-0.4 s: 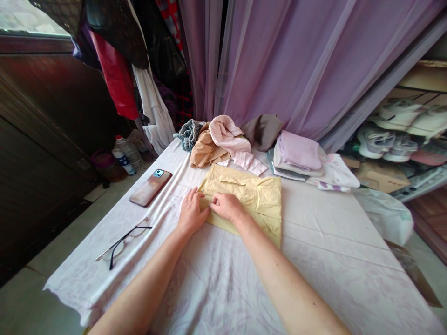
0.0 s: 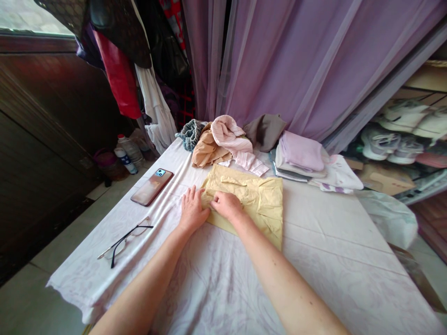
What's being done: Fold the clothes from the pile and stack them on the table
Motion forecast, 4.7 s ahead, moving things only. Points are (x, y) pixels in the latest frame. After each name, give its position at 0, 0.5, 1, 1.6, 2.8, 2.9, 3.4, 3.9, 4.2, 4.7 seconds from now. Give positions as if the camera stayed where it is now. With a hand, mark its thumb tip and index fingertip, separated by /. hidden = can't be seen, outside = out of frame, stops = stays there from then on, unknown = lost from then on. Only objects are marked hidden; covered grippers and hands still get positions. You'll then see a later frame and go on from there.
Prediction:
left hand: (205, 208)/(203, 191) (204, 208)/(204, 191) (205, 206)/(205, 192) (223, 183)/(223, 178) (240, 193)/(240, 183) (242, 195)/(240, 184) (252, 194)/(246, 181) (264, 200)/(259, 184) stops
right hand: (212, 201)/(214, 203) (214, 199)/(214, 200) (250, 192)/(248, 184) (242, 197)/(243, 187) (243, 195)/(244, 186) (245, 194)/(243, 186) (276, 176)/(271, 171) (269, 175)/(269, 180) (272, 175)/(272, 176) (264, 192)/(264, 182)

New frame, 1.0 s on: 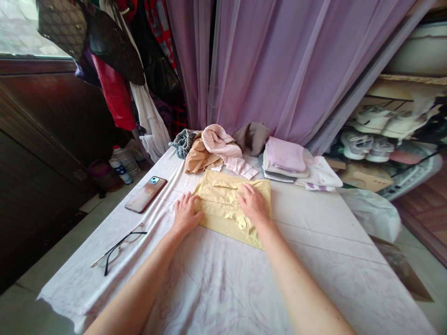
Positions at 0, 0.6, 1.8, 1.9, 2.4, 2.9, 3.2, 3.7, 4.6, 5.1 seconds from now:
left hand: (199, 212)/(198, 198) (215, 188)/(215, 183) (231, 197)/(232, 187) (233, 199)/(231, 188) (242, 197)/(237, 185) (254, 202)/(249, 188) (255, 203)/(249, 188) (253, 202)/(249, 188) (236, 206)/(234, 193) (233, 205)/(230, 193)
right hand: (240, 195)/(238, 188) (234, 200)/(235, 192) (235, 199)/(236, 190) (236, 198)/(235, 190) (264, 179)/(260, 174) (258, 179)/(259, 183) (261, 179)/(262, 180) (255, 195)/(254, 185) (245, 211)/(247, 199) (237, 218)/(240, 204)

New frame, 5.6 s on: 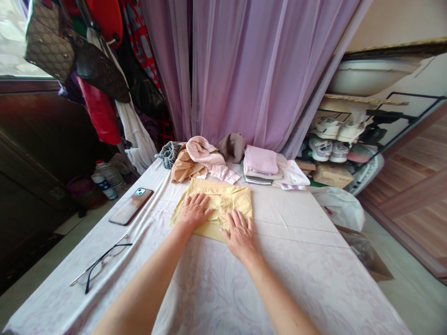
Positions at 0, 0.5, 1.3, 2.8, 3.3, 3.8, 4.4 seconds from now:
left hand: (212, 209)/(209, 198) (209, 207)/(205, 196) (198, 203)/(194, 193) (188, 199)/(183, 204) (190, 202)/(186, 203) (194, 198)/(193, 198) (195, 196)/(195, 196)
right hand: (221, 227)/(226, 213) (222, 228)/(226, 214) (225, 229)/(224, 218) (228, 227)/(224, 223) (228, 182)/(224, 176) unknown

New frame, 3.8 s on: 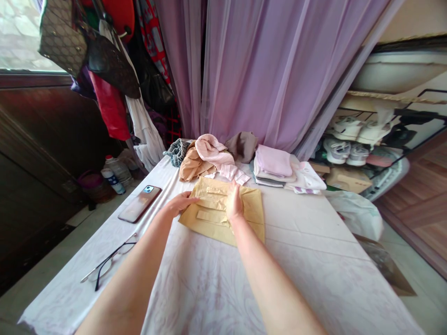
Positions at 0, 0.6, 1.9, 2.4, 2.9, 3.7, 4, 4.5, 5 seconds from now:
yellow garment: (223, 210) (224, 212) (224, 210) (224, 211) (224, 210) (237, 212) (240, 217) (245, 215) (247, 218)
left hand: (203, 199)/(202, 197) (205, 196)/(204, 196) (197, 198)/(198, 197) (198, 197)/(192, 192) (206, 196)/(207, 192) (243, 193)/(242, 187) (252, 200)/(251, 195) (245, 214)/(243, 200) (247, 219)/(244, 204)

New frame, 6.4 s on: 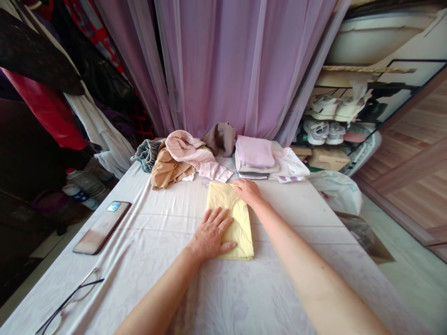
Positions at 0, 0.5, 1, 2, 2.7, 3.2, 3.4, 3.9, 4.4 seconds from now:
left hand: (237, 245)/(233, 221) (249, 251)/(249, 229) (237, 244)/(241, 231) (196, 200)/(195, 194) (213, 212)/(210, 201) (204, 213)/(195, 201) (196, 218)/(189, 203) (191, 242)/(191, 246) (186, 217)/(189, 215)
right hand: (235, 187)/(233, 186) (222, 198)/(215, 191) (226, 191)/(223, 186) (252, 213)/(248, 199) (222, 213)/(221, 201) (240, 210)/(239, 198) (246, 224)/(242, 210) (262, 231)/(253, 228) (263, 229)/(252, 221)

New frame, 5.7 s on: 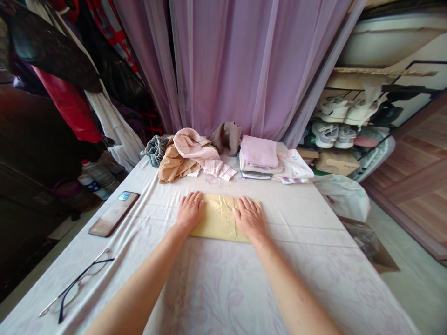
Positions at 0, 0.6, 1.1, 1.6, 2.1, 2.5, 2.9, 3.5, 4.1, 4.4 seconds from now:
left hand: (201, 202)/(203, 194) (220, 216)/(220, 204) (205, 215)/(203, 202) (225, 220)/(226, 207) (210, 231)/(205, 207) (204, 240)/(209, 229) (207, 230)/(211, 220) (199, 198)/(201, 195) stops
right hand: (235, 210)/(237, 200) (223, 221)/(224, 207) (250, 224)/(250, 211) (230, 225)/(228, 210) (244, 242)/(245, 216) (246, 239)/(242, 225) (247, 236)/(242, 226) (251, 227)/(245, 224) (250, 208)/(249, 205) (254, 206)/(248, 197)

